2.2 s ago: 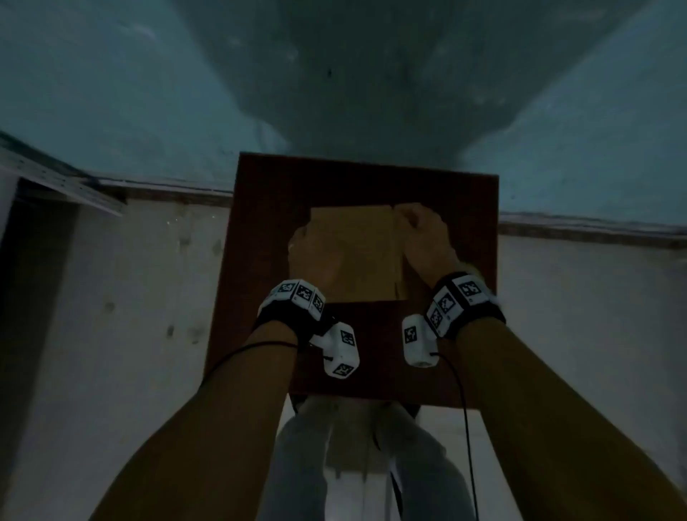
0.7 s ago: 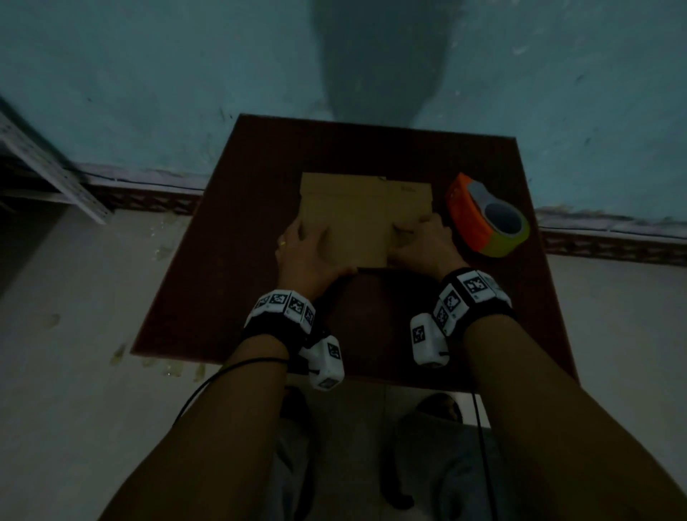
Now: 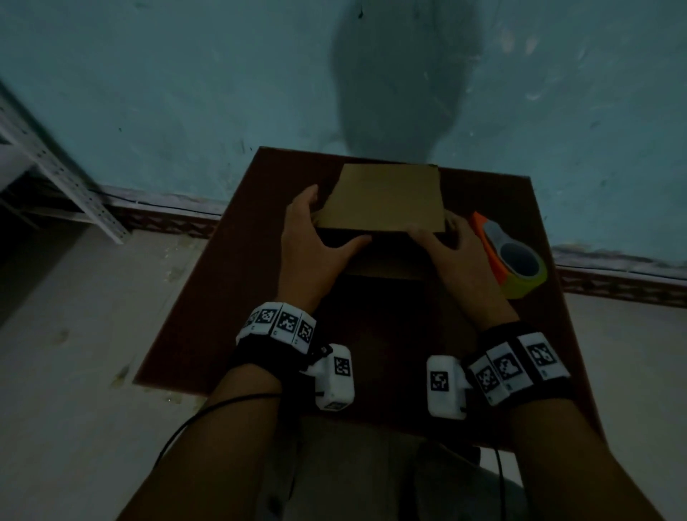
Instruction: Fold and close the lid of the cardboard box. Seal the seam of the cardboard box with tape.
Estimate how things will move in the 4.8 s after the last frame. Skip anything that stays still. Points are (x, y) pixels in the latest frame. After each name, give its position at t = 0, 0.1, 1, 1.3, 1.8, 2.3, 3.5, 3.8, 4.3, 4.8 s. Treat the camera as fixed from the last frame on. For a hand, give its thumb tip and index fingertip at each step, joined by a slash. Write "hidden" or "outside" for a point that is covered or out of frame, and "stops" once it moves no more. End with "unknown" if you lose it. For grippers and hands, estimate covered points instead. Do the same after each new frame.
brown cardboard box: (383, 215) (387, 210) (389, 212) (372, 237) (376, 237) (373, 238) (373, 250) (376, 251) stops
orange tape dispenser: (509, 258) (509, 258) (509, 258) (509, 258) (509, 258) (509, 258) (509, 258) (509, 258) (494, 247) (469, 181)
left hand: (367, 238)/(317, 189) (350, 230)/(314, 190) (326, 196)/(319, 178) (311, 185)/(306, 163) (320, 206)/(313, 184) (329, 221)/(333, 186) (339, 204)/(336, 214) (338, 210)/(331, 214) (339, 210)/(334, 214) (343, 210)/(338, 216)
right hand: (410, 221)/(435, 207) (418, 209)/(439, 195) (462, 199)/(439, 221) (439, 198)/(422, 241) (432, 195)/(454, 170) (431, 216)/(440, 177) (411, 218)/(415, 196) (433, 209)/(433, 198) (482, 261)/(498, 261) (513, 163)/(503, 198)

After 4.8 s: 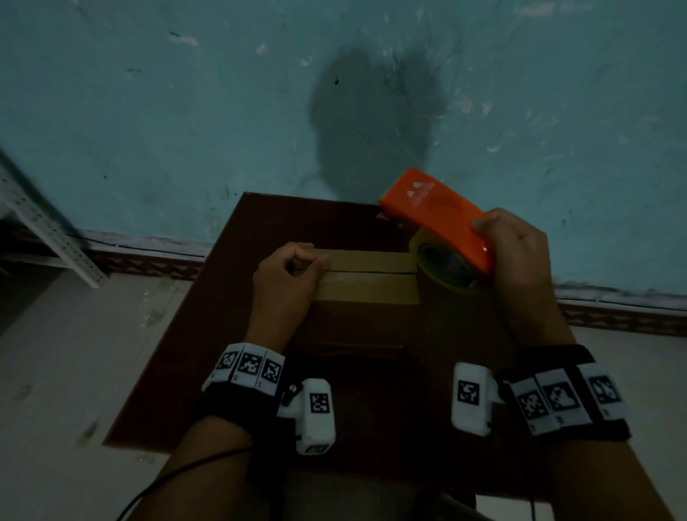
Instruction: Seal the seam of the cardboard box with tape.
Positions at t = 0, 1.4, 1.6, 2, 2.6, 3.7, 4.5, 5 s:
brown cardboard box: (360, 297) (378, 349) (379, 348) (372, 349) (369, 352) (392, 356) stops
orange tape dispenser: (440, 228) (386, 290) (374, 295) (372, 301) (367, 307) (348, 309) (353, 315) (358, 316)
left hand: (325, 257)/(320, 262) (324, 270)/(342, 289) (314, 275)/(331, 295) (322, 281)/(337, 292) (320, 275)/(334, 285) (316, 315)/(323, 318) (344, 317)/(334, 326) (341, 316)/(342, 317)
right hand: (476, 215)/(471, 245) (400, 244)/(409, 269) (387, 246)/(404, 281) (383, 253)/(402, 285) (383, 261)/(397, 286) (370, 269)/(389, 292) stops

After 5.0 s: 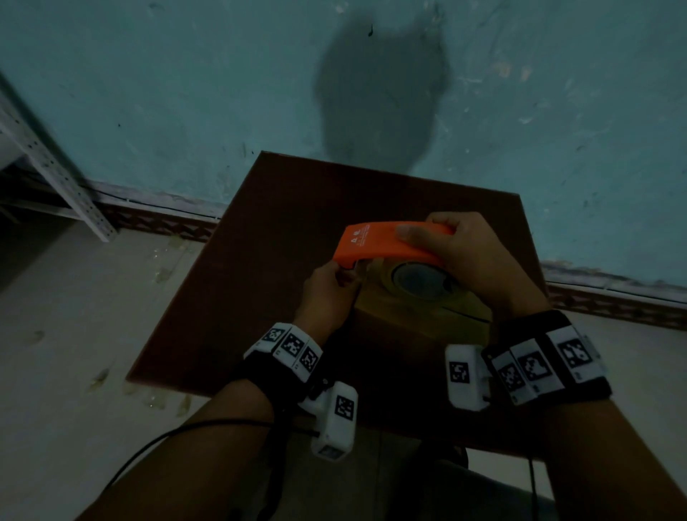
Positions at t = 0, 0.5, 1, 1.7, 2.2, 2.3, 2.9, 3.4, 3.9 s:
brown cardboard box: (414, 317) (414, 318) (406, 304) (402, 297) (387, 287) (378, 283) (375, 284) (372, 281) (362, 274)
orange tape dispenser: (399, 258) (400, 258) (416, 254) (452, 262) (510, 274) (530, 276) (541, 280) (517, 293) (483, 288)
left hand: (361, 275)/(362, 276) (377, 335)/(392, 275) (386, 317)/(382, 250) (372, 317)/(371, 250) (354, 307)/(348, 242) (348, 306)/(343, 240) (330, 310)/(339, 245) (327, 307)/(335, 242) (349, 242)/(323, 223)
right hand: (401, 225)/(413, 246) (400, 223)/(414, 247) (412, 221)/(429, 247) (452, 229)/(463, 250) (511, 243)/(514, 261) (538, 246)/(537, 261) (552, 254)/(549, 265) (517, 268)/(520, 278) (474, 264)/(486, 277)

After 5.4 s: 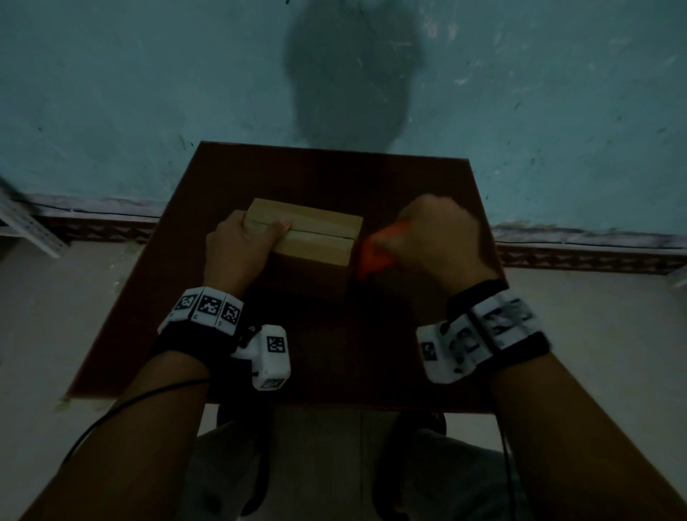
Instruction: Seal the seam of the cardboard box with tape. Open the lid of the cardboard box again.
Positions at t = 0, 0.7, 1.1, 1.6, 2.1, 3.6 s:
brown cardboard box: (305, 247) (302, 247) (302, 247) (300, 237) (312, 207) (315, 223)
orange tape dispenser: (386, 247) (418, 236) (409, 235) (434, 255) stops
left hand: (285, 214)/(262, 217) (269, 209)/(260, 208) (268, 208)/(256, 200) (268, 209)/(248, 191) (270, 232)/(250, 201) (235, 202)/(256, 228)
right hand: (370, 237)/(395, 240) (420, 228)/(441, 232) (396, 243)/(424, 226) (339, 213)/(353, 236) (346, 237)/(369, 208) (382, 198)/(374, 226)

